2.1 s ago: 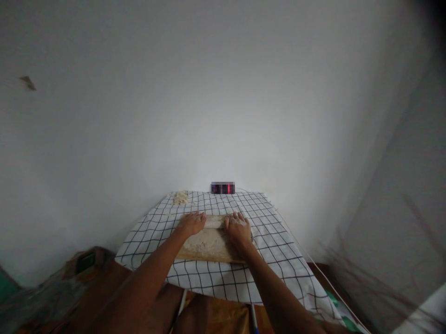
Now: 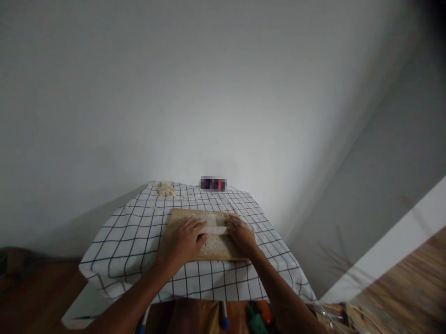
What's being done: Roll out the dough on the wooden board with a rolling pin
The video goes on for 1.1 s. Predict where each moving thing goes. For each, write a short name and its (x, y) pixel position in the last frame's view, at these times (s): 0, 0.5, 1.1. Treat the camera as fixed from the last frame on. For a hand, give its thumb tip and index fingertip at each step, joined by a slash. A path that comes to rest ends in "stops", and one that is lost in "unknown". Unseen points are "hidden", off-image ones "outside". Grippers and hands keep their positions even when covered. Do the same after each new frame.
floured wooden rolling pin: (215, 230) (213, 229) (219, 241)
left hand: (205, 233)/(208, 224) (203, 235)/(207, 224) (204, 243)/(213, 235)
right hand: (232, 223)/(226, 219) (232, 224)/(225, 220) (235, 249)/(234, 240)

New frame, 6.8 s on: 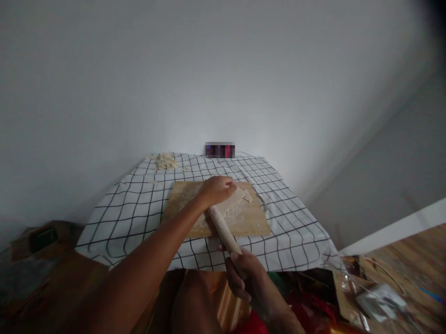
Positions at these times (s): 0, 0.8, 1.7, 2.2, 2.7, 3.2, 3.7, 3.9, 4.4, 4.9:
floured wooden rolling pin: (223, 230) (210, 234) (227, 198) (226, 191) (226, 185) (229, 193) (214, 205) (211, 201) (214, 202) (216, 203)
left hand: (235, 185)/(235, 190) (195, 207)/(203, 203) (221, 180)/(222, 181) unknown
right hand: (231, 252)/(220, 256) (234, 249)/(224, 256) (237, 190)/(234, 186) unknown

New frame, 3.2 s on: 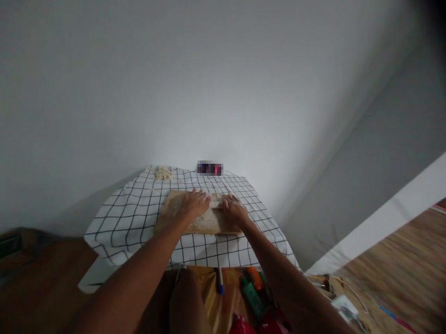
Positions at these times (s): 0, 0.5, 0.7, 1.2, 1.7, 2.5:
floured wooden rolling pin: (215, 204) (203, 213) (200, 209) (202, 210) (204, 211) (200, 210)
left hand: (208, 199)/(207, 199) (193, 210)/(198, 205) (183, 205)/(187, 200) (181, 202)/(184, 206) (190, 209)/(187, 207) (193, 210)/(188, 210)
right hand: (224, 205)/(222, 206) (214, 215)/(219, 209) (212, 214)/(220, 205) (215, 215)/(220, 210) (217, 215)/(219, 210) (208, 210)/(207, 208)

